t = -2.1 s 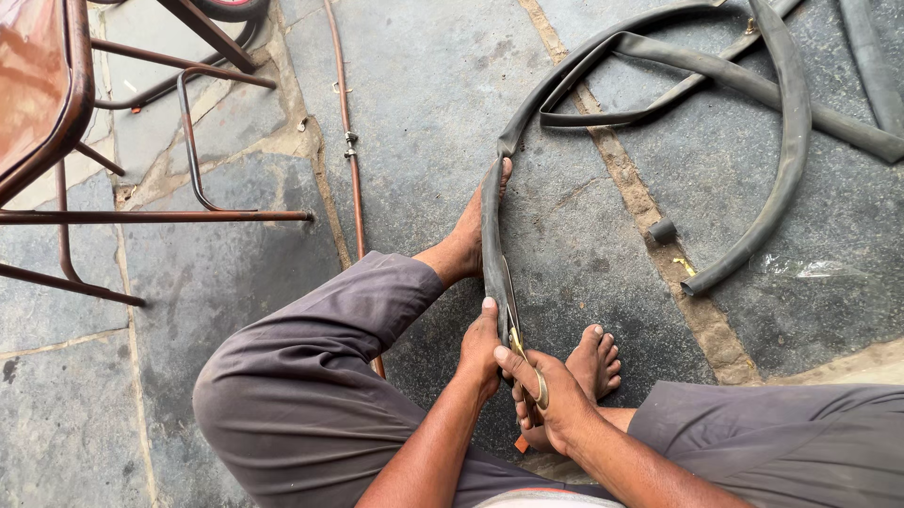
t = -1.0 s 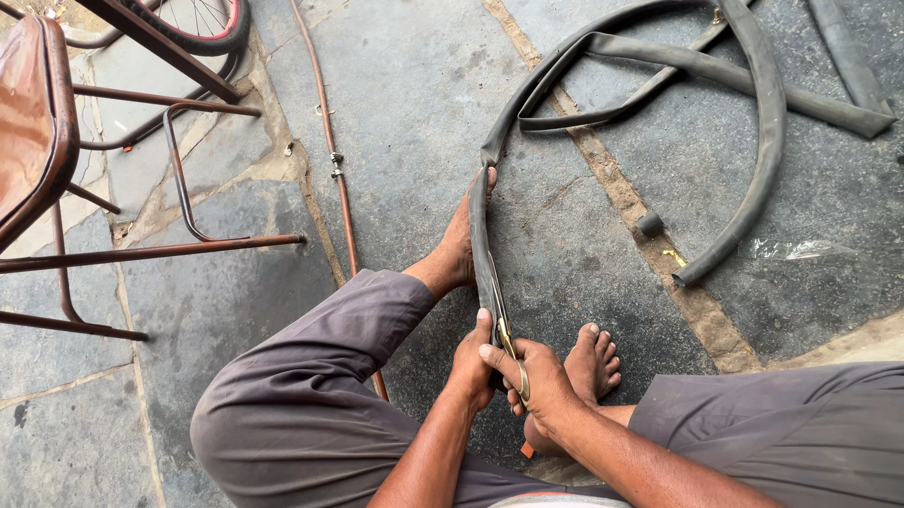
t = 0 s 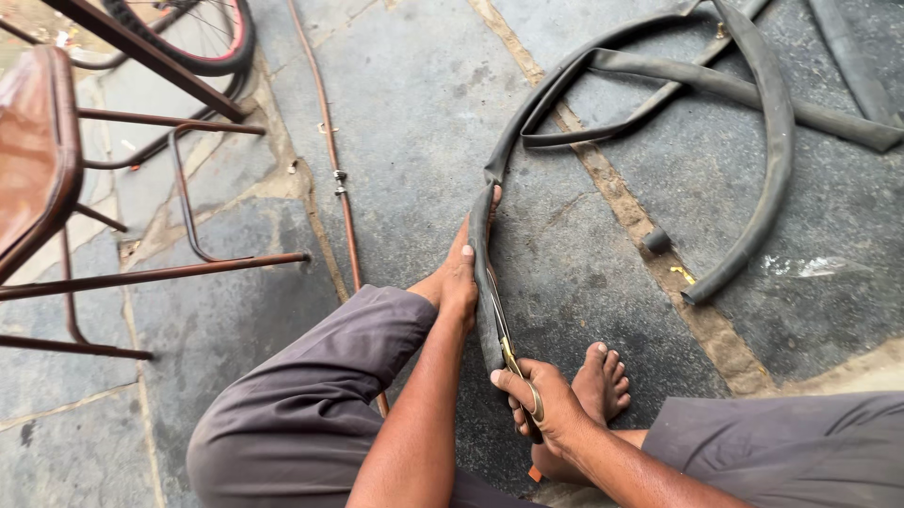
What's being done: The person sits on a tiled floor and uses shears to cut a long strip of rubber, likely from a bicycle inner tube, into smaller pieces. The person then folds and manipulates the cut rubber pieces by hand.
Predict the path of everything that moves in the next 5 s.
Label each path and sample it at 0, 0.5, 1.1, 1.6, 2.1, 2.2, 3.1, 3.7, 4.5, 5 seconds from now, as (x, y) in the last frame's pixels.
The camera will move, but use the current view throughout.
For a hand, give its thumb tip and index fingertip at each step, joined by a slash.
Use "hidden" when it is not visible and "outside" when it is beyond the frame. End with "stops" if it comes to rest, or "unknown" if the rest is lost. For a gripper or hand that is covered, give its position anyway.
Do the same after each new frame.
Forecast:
brass-handled shears: (508, 354) (520, 329) (522, 323) (524, 327) (518, 301) (518, 304) (524, 390) (539, 385) (554, 347) (549, 360)
long open-ended rubber inner tube: (480, 226) (489, 223) (492, 223) (490, 217) (489, 219) (488, 220) (498, 210) (523, 206) (529, 207) (526, 213)
left hand: (464, 248)/(484, 270) (484, 265)/(506, 281) (492, 269)/(510, 286) (491, 268)/(513, 286) (496, 276)/(521, 302) (494, 277)/(520, 301) (490, 256)/(512, 282) (511, 258)/(533, 282) (523, 252)/(545, 268) (518, 253)/(543, 271)
right hand: (493, 374)/(506, 389) (511, 339)/(510, 362) (518, 332)/(513, 356) (508, 340)/(512, 359) (504, 311)/(511, 333) (500, 318)/(510, 335) (510, 420)/(513, 432) (516, 402)/(524, 421) (555, 369)/(531, 372) (534, 374)/(538, 398)

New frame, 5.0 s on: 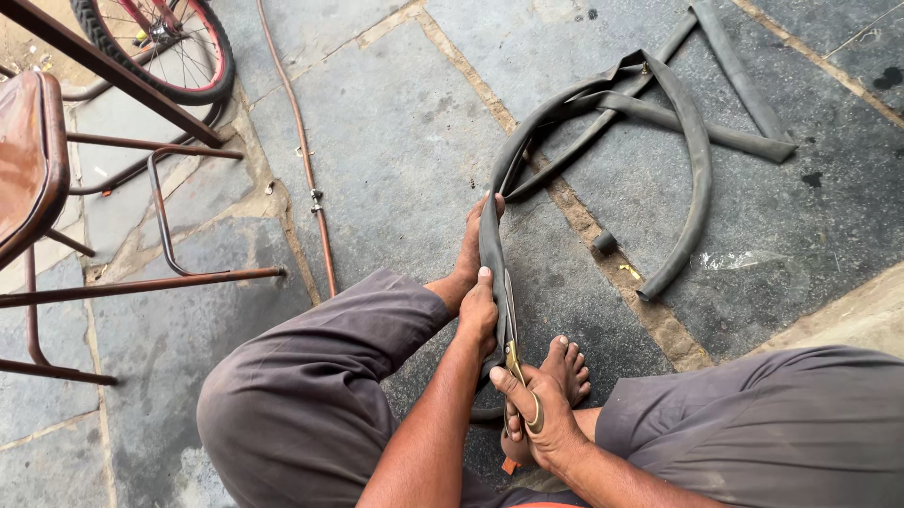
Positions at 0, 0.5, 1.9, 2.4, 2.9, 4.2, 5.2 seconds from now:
brass-handled shears: (513, 358) (517, 332) (508, 354) (509, 361) (518, 337) (521, 362) (547, 364)
long open-ended rubber inner tube: (490, 233) (495, 235) (495, 231) (495, 232) (500, 233) (512, 239) (542, 225)
left hand: (484, 269)/(507, 286) (491, 273)/(512, 291) (484, 271)/(502, 293) (484, 240)/(491, 236) (488, 247)/(511, 265) (490, 273)/(508, 286) (521, 244)/(529, 249)
right hand: (499, 371)/(504, 396) (511, 343)/(506, 358) (501, 372)/(519, 371) (489, 380)/(493, 395) (500, 349)/(505, 368) (502, 383)/(509, 397) (528, 382)/(533, 399)

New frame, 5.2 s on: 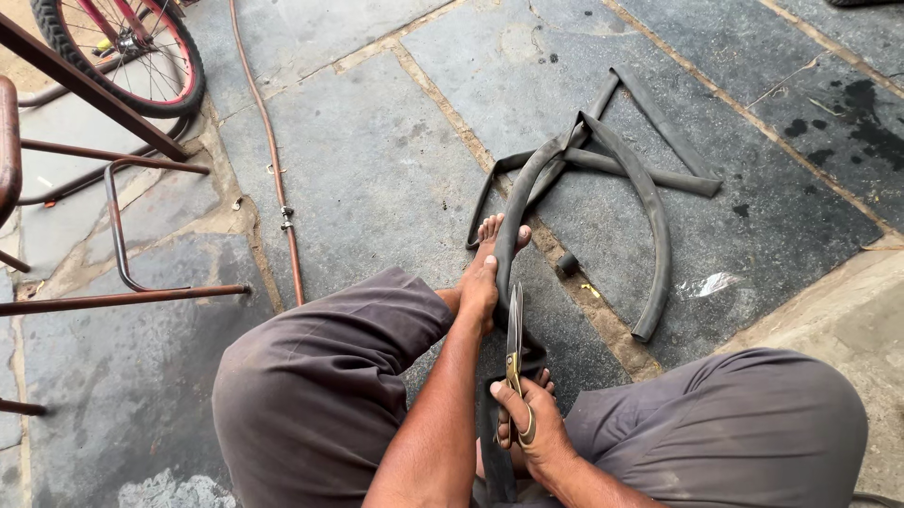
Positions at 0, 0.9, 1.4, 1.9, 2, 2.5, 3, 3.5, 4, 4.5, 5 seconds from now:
brass-handled shears: (513, 365) (521, 369) (515, 369) (510, 369) (512, 371) (503, 329) (514, 310) (512, 324) (516, 300) (503, 342) (503, 372)
long open-ended rubber inner tube: (507, 240) (484, 255) (488, 261) (487, 262) (487, 263) (490, 257) (499, 256) (496, 257) (504, 259) (497, 263) (494, 254)
left hand: (488, 257)/(496, 263) (472, 282)/(482, 294) (472, 286)/(489, 298) (471, 286)/(488, 298) (471, 285)/(488, 297) (478, 285)/(494, 300) (492, 287)/(505, 312) (485, 290)/(503, 307) (494, 293)/(508, 318) (479, 265)/(488, 277) (485, 263)/(497, 277)
right hand: (495, 383)/(501, 400) (508, 391)/(509, 405) (506, 388)/(504, 408) (508, 385)/(500, 407) (511, 384)/(503, 408) (500, 336)/(489, 358) (515, 318)/(495, 341) (497, 332)/(501, 352) (502, 308)/(506, 328) (488, 361)/(491, 376) (489, 389)/(492, 408)

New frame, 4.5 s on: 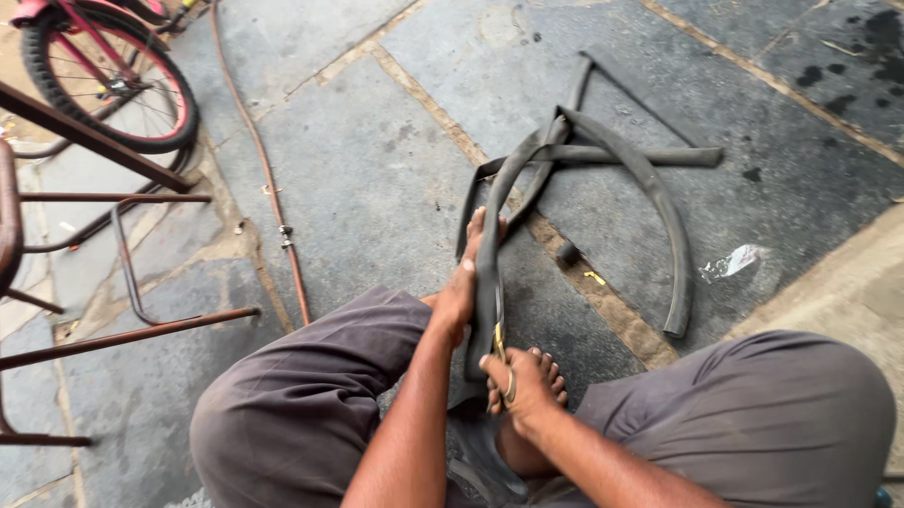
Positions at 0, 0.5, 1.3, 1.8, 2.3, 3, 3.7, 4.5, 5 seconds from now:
brass-handled shears: (499, 337) (499, 369) (509, 336) (517, 307) (506, 331) (499, 356) (508, 332) (510, 312) (510, 344)
left hand: (468, 261)/(481, 272) (476, 258)/(491, 270) (482, 265)/(500, 270) (488, 271)/(506, 279) (486, 282)/(506, 295) (454, 249)/(473, 266) (479, 261)/(500, 272) (486, 274)/(505, 287) (490, 301)/(507, 316)
right hand: (484, 359)/(490, 374) (486, 387)/(491, 407) (508, 353)/(495, 367) (512, 315)/(501, 339) (493, 343)/(492, 365) (493, 371)/(488, 390) (499, 344)/(494, 364) (499, 324)/(499, 343) (489, 363)/(500, 383)

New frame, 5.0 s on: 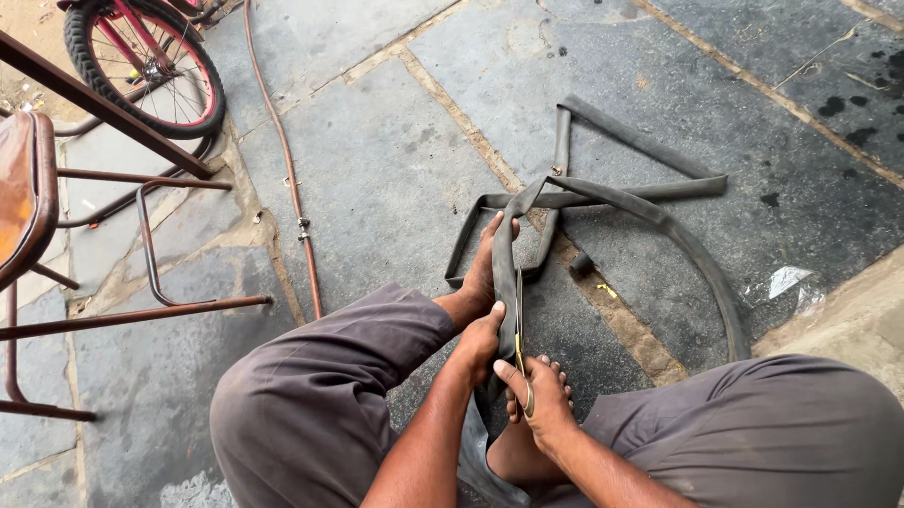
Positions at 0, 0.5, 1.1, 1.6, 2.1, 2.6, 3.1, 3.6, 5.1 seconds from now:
brass-handled shears: (518, 347) (510, 359) (518, 343) (518, 354) (520, 340) (513, 378) (516, 345) (515, 353) (509, 354)
left hand: (500, 304)/(515, 321) (480, 250)/(494, 271) (492, 274)/(512, 294) (490, 278)/(509, 293) (497, 292)/(515, 313) (485, 253)/(496, 221) (496, 275)/(512, 290) (494, 280)/(511, 287) (484, 277)/(503, 299)
right hand: (497, 364)/(506, 385) (497, 381)/(502, 394) (508, 356)/(506, 376) (499, 364)/(505, 386) (503, 354)/(509, 371) (497, 399)/(502, 415) (502, 359)/(505, 376) (496, 367)/(504, 388) (496, 368)/(500, 391)

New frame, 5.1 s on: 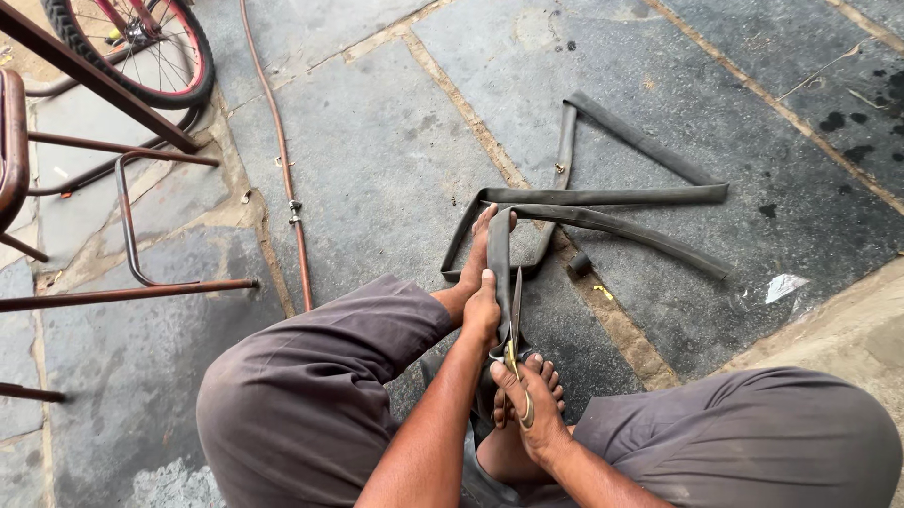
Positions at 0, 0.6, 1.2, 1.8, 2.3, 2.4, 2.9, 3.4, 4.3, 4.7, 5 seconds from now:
brass-handled shears: (511, 351) (509, 359) (516, 344) (516, 353) (514, 363) (512, 364) (518, 353) (518, 356) (518, 340) (517, 324) (518, 311)
left hand: (486, 273)/(503, 297) (484, 272)/(506, 290) (495, 286)/(509, 308) (481, 282)/(492, 308) (490, 237)/(501, 223) (494, 253)/(505, 254) (495, 272)/(514, 288) (490, 274)/(510, 290) (492, 285)/(505, 302) (494, 287)/(511, 307) (497, 288)/(513, 308)
right hand: (499, 364)/(500, 387) (493, 372)/(497, 394) (495, 352)/(501, 375) (499, 370)/(504, 386) (499, 380)/(504, 398) (496, 378)/(500, 398) (508, 366)/(506, 387) (507, 366)/(501, 387) (501, 352)/(510, 372) (503, 337)/(504, 355) (505, 322)/(505, 343)

